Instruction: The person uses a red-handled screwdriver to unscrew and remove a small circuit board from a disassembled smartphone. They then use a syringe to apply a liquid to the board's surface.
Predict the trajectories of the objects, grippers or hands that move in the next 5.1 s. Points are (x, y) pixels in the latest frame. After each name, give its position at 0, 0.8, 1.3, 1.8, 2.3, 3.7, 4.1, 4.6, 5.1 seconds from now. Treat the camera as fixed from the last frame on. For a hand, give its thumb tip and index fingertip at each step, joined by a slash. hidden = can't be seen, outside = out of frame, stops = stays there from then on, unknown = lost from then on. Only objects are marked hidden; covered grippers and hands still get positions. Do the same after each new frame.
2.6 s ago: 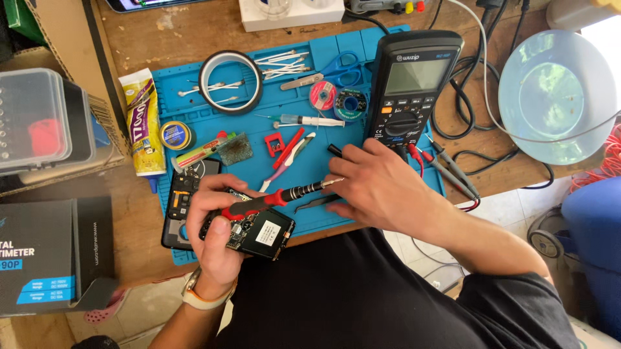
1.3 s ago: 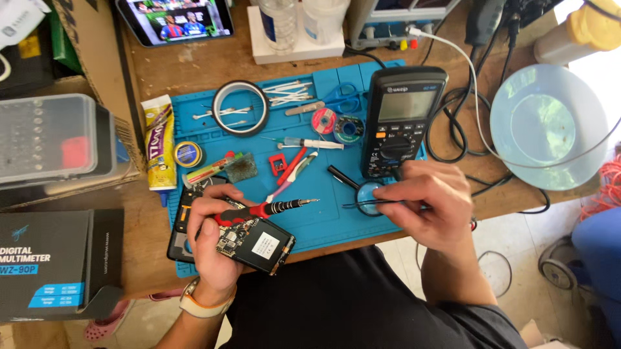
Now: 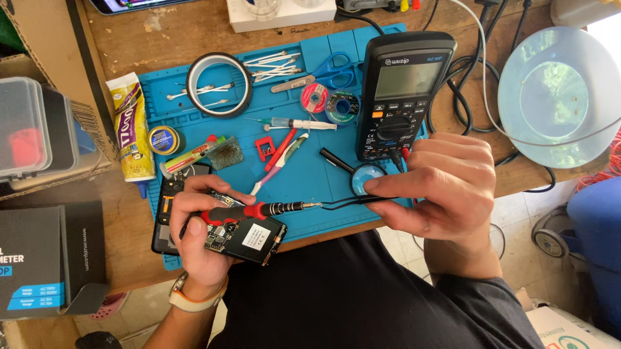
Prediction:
red and black screwdriver: (254, 210) (254, 210) (251, 210) (230, 210) (223, 215) (230, 225) (230, 229) stops
opened smartphone body: (244, 233) (244, 233) (243, 231) (232, 235) (220, 237) (222, 236) (216, 239) stops
black curved tweezers: (359, 200) (358, 196) (361, 191) (318, 156) (346, 147) (329, 134) (327, 135) (325, 136) (322, 134)
small phone circuit board: (222, 229) (222, 229) (221, 229) (206, 230) (195, 234) (199, 233) (195, 236) stops
left hand: (197, 220)/(222, 209) (198, 218)/(220, 208) (196, 219)/(220, 209) (175, 220)/(202, 209) (162, 224)/(194, 211) (170, 225)/(197, 216) stops
right hand: (369, 208)/(373, 185) (368, 205)/(372, 182) (373, 194)/(377, 175) (317, 154)/(327, 153) (351, 144)/(357, 146) (332, 137)/(341, 137) (330, 137)/(344, 143) (329, 135)/(340, 141) (325, 134)/(341, 141)

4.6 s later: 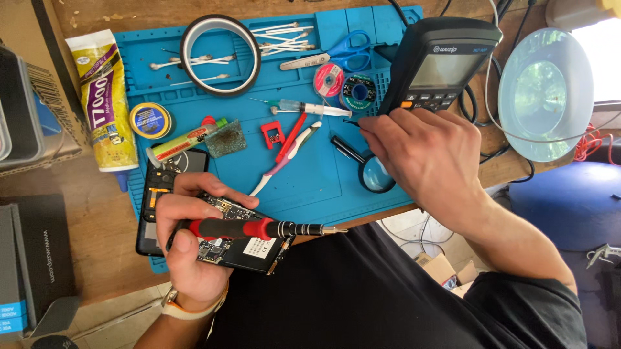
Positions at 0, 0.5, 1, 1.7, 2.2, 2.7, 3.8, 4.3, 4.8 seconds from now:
red and black screwdriver: (258, 229) (260, 231) (260, 231) (262, 230) (261, 231) (261, 231) (261, 231) (258, 230) (246, 223)
black curved tweezers: (353, 123) (348, 121) (348, 121) (347, 123) (344, 125) (352, 127) (350, 128) (353, 132) (317, 142)
left hand: (186, 231)/(215, 217) (188, 232)/(216, 217) (187, 232)/(215, 218) (189, 231)/(216, 217) (190, 231)/(215, 218) (189, 234)/(214, 218) (189, 234)/(214, 219) (187, 235)/(213, 219) (173, 234)/(201, 215)
right hand: (359, 123)/(369, 130) (351, 122)/(370, 130) (352, 122)/(371, 133) (354, 122)/(370, 134) (367, 121)/(358, 127) (356, 131)/(362, 126) (352, 131)/(364, 135) (359, 131)/(367, 131) (310, 138)/(317, 136)

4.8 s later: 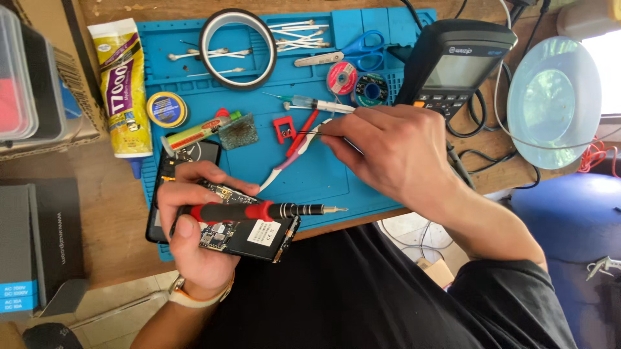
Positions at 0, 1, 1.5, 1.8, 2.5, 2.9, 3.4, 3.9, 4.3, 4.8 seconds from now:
red and black screwdriver: (258, 211) (294, 189) (345, 218) (394, 170) (407, 153) (373, 170) (375, 187) (385, 182) (370, 187) (372, 179)
opened smartphone body: (246, 228) (265, 229) (292, 244) (294, 243) (294, 237) (284, 231) (286, 226) (284, 223) stops
black curved tweezers: (332, 136) hidden hidden hidden (333, 176) stops
small phone circuit board: (222, 227) (242, 217) (277, 223) (287, 217) (289, 211) (277, 205) (279, 200) (276, 199) stops
left hand: (189, 218)/(215, 202) (211, 202)/(236, 186) (273, 201)/(294, 185) (252, 197)/(299, 171) (236, 223)/(315, 171) (215, 223)/(301, 169) (219, 223)/(301, 164) (217, 220)/(300, 162) (217, 215)/(294, 165) (215, 216)/(296, 161)
right hand: (324, 131)/(331, 130) (325, 187)/(327, 173) (300, 217)/(293, 194) (348, 199)/(340, 178) (448, 173)/(496, 135) (389, 201)/(447, 180) (379, 228)/(447, 200) (393, 223)/(474, 206) (374, 219)/(461, 204) (400, 211)/(449, 190)

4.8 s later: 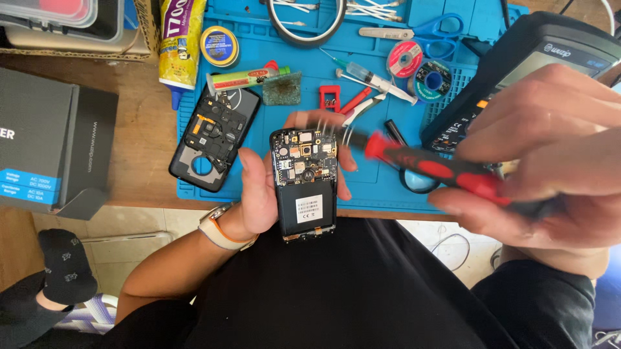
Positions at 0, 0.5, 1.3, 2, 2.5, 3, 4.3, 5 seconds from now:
red and black screwdriver: (417, 162) (374, 182) (357, 173) (358, 174) (359, 171) (384, 175) (390, 169) (392, 162)
opened smartphone body: (306, 184) (306, 181) (308, 182) (316, 182) stops
small phone circuit board: (304, 157) (303, 152) (305, 156) (314, 155) (318, 154) (318, 153) stops
left hand: (243, 155)/(336, 128) (248, 159)/(333, 119) (250, 163)/(336, 123) (283, 190)/(342, 120) (290, 192)/(343, 120) (287, 187)/(342, 121) (284, 185)/(340, 116) (277, 175)/(338, 118)
right hand: (440, 204)/(504, 195) (388, 226)/(412, 191) (382, 214)/(396, 180) (403, 205)/(388, 172) (387, 214)/(381, 172) (378, 247)/(406, 155) (396, 219)/(400, 150) (396, 175)/(402, 136)

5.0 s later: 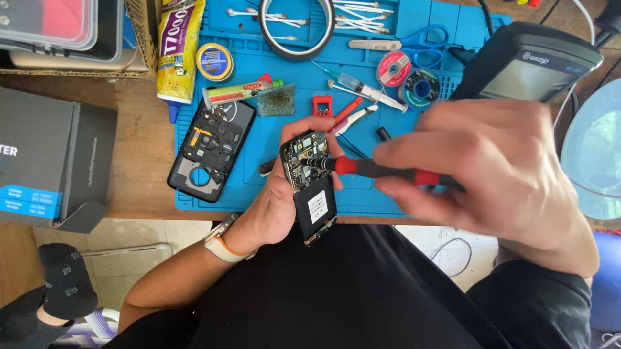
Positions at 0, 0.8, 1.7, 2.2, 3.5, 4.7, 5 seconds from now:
red and black screwdriver: (378, 170) (378, 164) (382, 167) (383, 170) (467, 170) (391, 128) (394, 130)
opened smartphone body: (310, 187) (308, 188) (310, 188) (310, 188) (309, 193) (297, 192) (298, 192)
small phone circuit board: (306, 160) (303, 160) (306, 160) (306, 161) (302, 169) (289, 173) (290, 173)
left hand: (269, 185)/(328, 128) (270, 182)/(326, 126) (269, 182)/(330, 128) (272, 184)/(331, 127) (275, 183)/(325, 136) (247, 168)/(306, 138) (255, 164)/(306, 136)
right hand: (383, 182)/(387, 145) (372, 237)/(381, 141) (386, 184)/(401, 145) (387, 188)/(399, 152) (520, 186)/(521, 153) (413, 126)/(418, 126) (416, 129)/(420, 127)

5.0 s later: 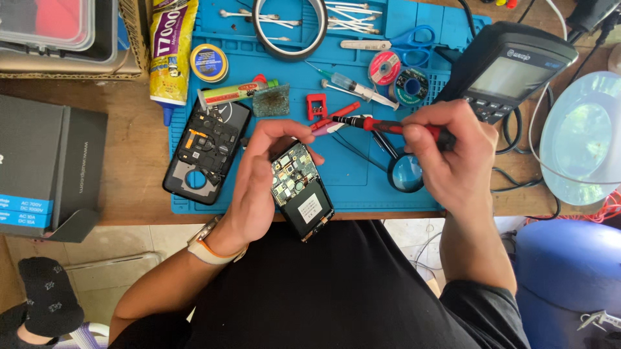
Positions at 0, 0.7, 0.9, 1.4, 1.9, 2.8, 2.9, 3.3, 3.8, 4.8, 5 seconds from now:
red and black screwdriver: (388, 127) (394, 159) (406, 154) (359, 203) (356, 191) (340, 138) (340, 136) (349, 152) (346, 175) (378, 162) (375, 162)
opened smartphone body: (300, 190) (298, 192) (299, 191) (299, 193) (297, 195) (283, 188) (282, 187) (282, 188) (279, 187) (318, 187) (323, 189)
small phone circuit board: (291, 172) (283, 167) (281, 165) (281, 169) (274, 170) (275, 169) (274, 168) (271, 168) (266, 163) (314, 156) (321, 157)
left hand: (260, 164)/(304, 136) (307, 158)/(310, 154) (303, 154)/(306, 154) (309, 175)/(310, 171) (302, 164)/(307, 165) (246, 149)/(288, 146) (246, 151)/(287, 145) (220, 146)/(281, 140) (190, 115)/(273, 110) (254, 140)/(342, 106) (267, 139)/(347, 107)
right hand: (409, 126)/(413, 124) (438, 161)/(432, 152) (453, 157)/(455, 151) (324, 190)/(332, 174) (312, 162)/(317, 159) (344, 107)/(340, 118) (341, 107)/(338, 116) (317, 133)/(328, 129) (313, 190)/(328, 179) (328, 179)/(331, 124) (331, 176)/(344, 129)

